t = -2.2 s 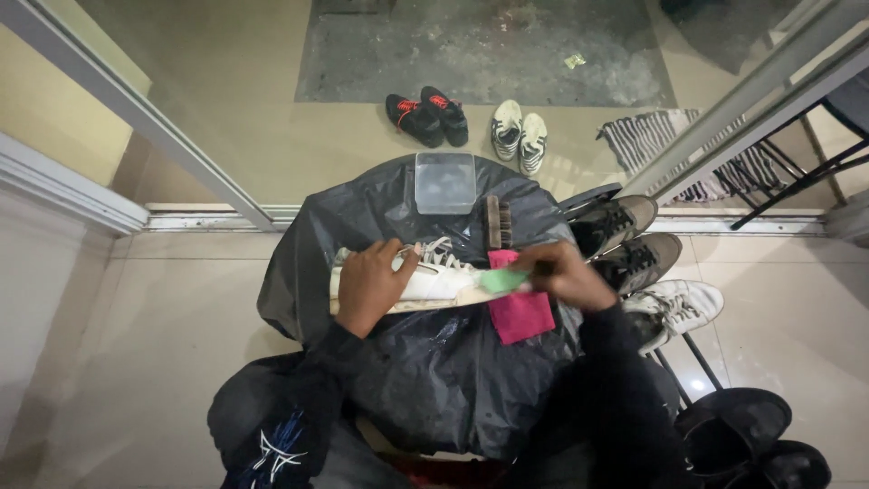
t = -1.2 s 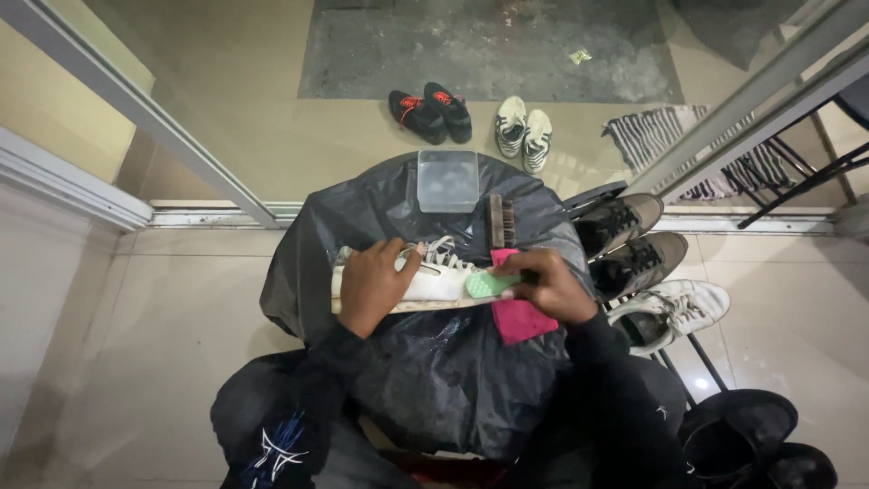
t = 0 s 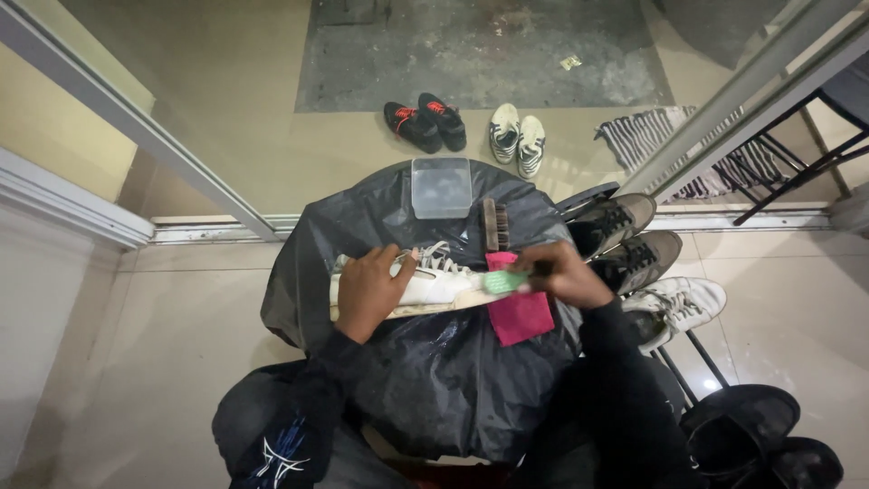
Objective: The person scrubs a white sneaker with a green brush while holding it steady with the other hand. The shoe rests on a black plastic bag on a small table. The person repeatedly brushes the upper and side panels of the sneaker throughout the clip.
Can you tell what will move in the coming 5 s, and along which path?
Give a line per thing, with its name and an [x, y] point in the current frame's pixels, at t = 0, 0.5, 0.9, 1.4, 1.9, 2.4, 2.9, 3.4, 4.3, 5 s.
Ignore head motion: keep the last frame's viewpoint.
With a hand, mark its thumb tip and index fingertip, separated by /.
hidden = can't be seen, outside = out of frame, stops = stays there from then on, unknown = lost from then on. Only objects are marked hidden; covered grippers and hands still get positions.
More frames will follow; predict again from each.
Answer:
green scrubbing brush: [512, 281] [519, 277] [507, 279] [502, 285] [516, 275] [495, 287] [527, 274] [508, 282] [459, 187] [473, 190]
left hand: [412, 263]/[398, 268] [413, 261]/[399, 265] [412, 260]/[399, 267] [412, 262]/[397, 267] [409, 264]/[397, 267] [412, 263]/[398, 267] [413, 262]/[398, 268] [412, 260]/[398, 266] [410, 258]/[398, 262] [424, 273]/[411, 241]
right hand: [514, 290]/[507, 275] [518, 288]/[512, 272] [512, 287]/[507, 272] [507, 297]/[499, 277] [524, 284]/[514, 271] [498, 300]/[492, 280] [526, 284]/[522, 270] [513, 287]/[507, 274] [474, 202]/[464, 181] [482, 198]/[474, 185]

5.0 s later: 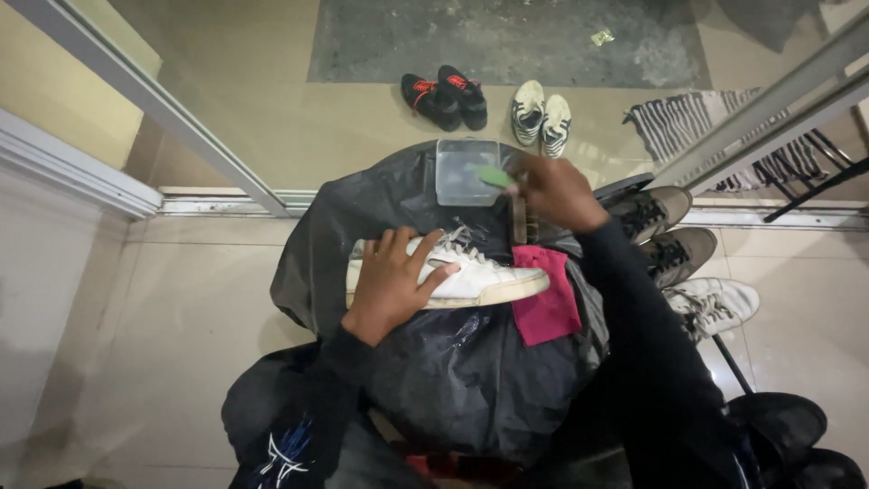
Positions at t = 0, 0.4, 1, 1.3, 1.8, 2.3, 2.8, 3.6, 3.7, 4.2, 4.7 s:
green scrubbing brush: [505, 179] [560, 270] [572, 276] [572, 274] [560, 279] [555, 285] [571, 267] [563, 273] [561, 271] [549, 279] [553, 273]
left hand: [449, 269]/[437, 233] [462, 283]/[464, 252] [477, 302]/[468, 255] [475, 302]/[466, 255] [475, 301]/[466, 258] stops
right hand: [515, 189]/[506, 173] [558, 285]/[558, 268] [563, 288]/[569, 271] [564, 286]/[572, 269] [557, 291]/[564, 273] [550, 294]/[556, 278] [565, 279]/[568, 261] [561, 282]/[563, 268] [560, 281]/[562, 269] [542, 290]/[549, 270] [547, 286]/[553, 268]

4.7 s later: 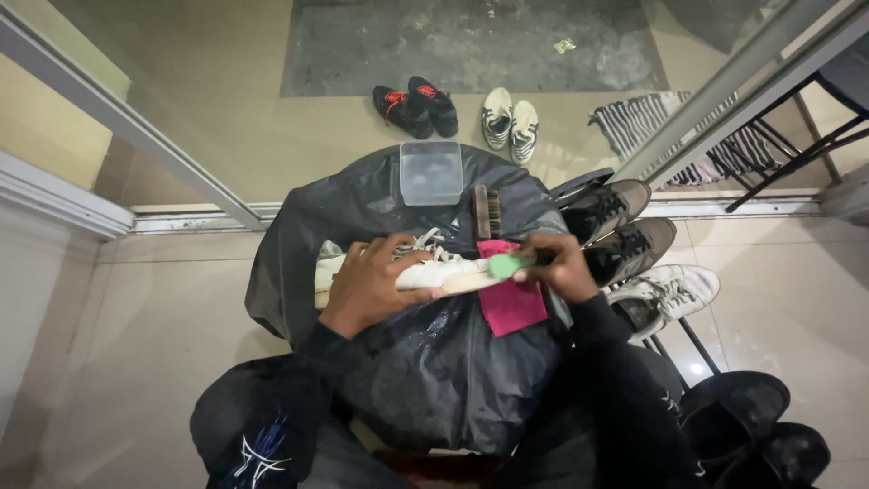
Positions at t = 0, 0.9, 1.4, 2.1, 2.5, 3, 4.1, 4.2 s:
green scrubbing brush: [513, 264] [503, 279] [527, 262] [522, 265] [514, 271] [525, 263] [515, 268] [509, 272]
right hand: [509, 276]/[513, 258] [497, 292]/[503, 272] [525, 271]/[529, 258] [519, 273]/[522, 258] [507, 283]/[513, 264] [521, 275]/[524, 257] [512, 277]/[516, 257] [511, 281]/[514, 260]

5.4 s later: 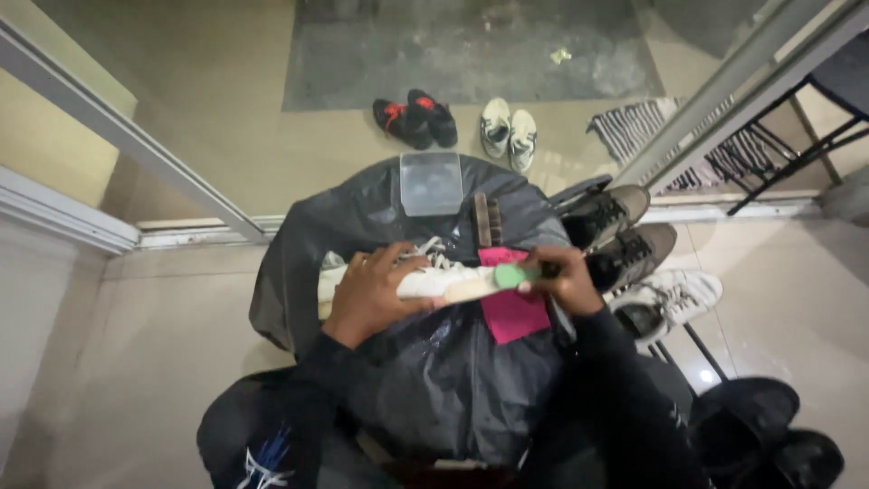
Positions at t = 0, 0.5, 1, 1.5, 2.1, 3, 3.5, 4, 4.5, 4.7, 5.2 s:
green scrubbing brush: [520, 274] [517, 273] [528, 266] [505, 282] [518, 269] [502, 279] [516, 268] [510, 275] [501, 279] [517, 264] [510, 275]
right hand: [517, 288]/[522, 273] [514, 283]/[518, 268] [526, 278]/[531, 260] [503, 297]/[507, 277] [525, 280]/[526, 270] [500, 293]/[504, 275] [512, 282]/[514, 264] [505, 287]/[513, 273] [499, 292]/[499, 271] [515, 275]/[518, 259] [510, 286]/[515, 272]

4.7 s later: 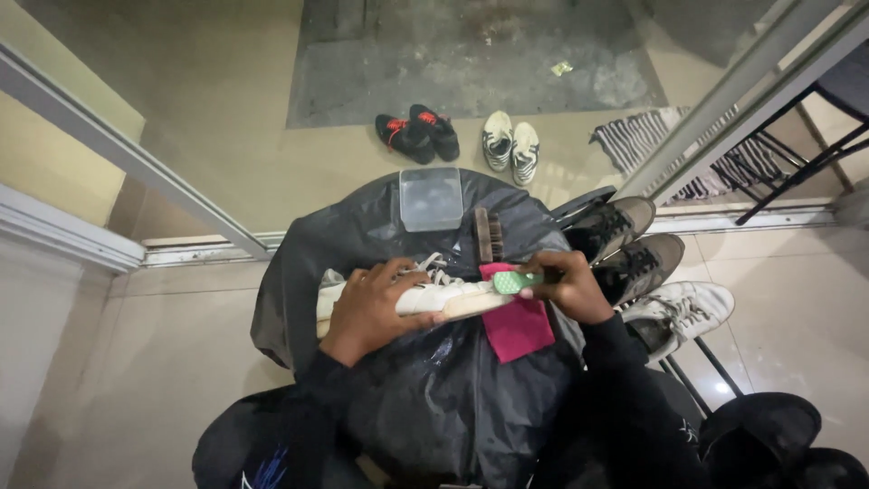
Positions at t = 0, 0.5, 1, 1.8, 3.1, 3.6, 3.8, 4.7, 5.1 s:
green scrubbing brush: [519, 280] [512, 291] [507, 290] [508, 290] [507, 292] [508, 295] [508, 290] [504, 291] [520, 287]
right hand: [516, 292]/[520, 275] [512, 303]/[517, 288] [511, 302]/[509, 284] [503, 301]/[506, 283] [508, 306]/[510, 287] [507, 304]/[508, 286] [509, 303]/[511, 287] [501, 305]/[503, 284] [522, 295]/[523, 281]

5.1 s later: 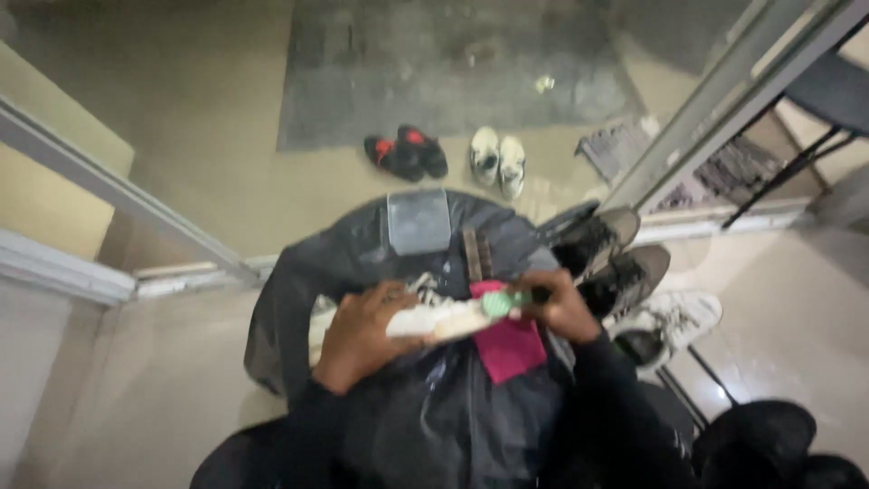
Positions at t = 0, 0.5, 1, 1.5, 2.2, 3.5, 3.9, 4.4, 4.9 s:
green scrubbing brush: [508, 302] [490, 318] [507, 298] [482, 320] [483, 322] [487, 323] [500, 319] [509, 299] [488, 314]
right hand: [511, 310]/[510, 296] [489, 329]/[487, 310] [519, 308]/[516, 295] [480, 332]/[481, 312] [481, 336]/[481, 314] [488, 335]/[488, 316] [500, 331]/[502, 312] [507, 311]/[512, 293] [486, 327]/[486, 304]

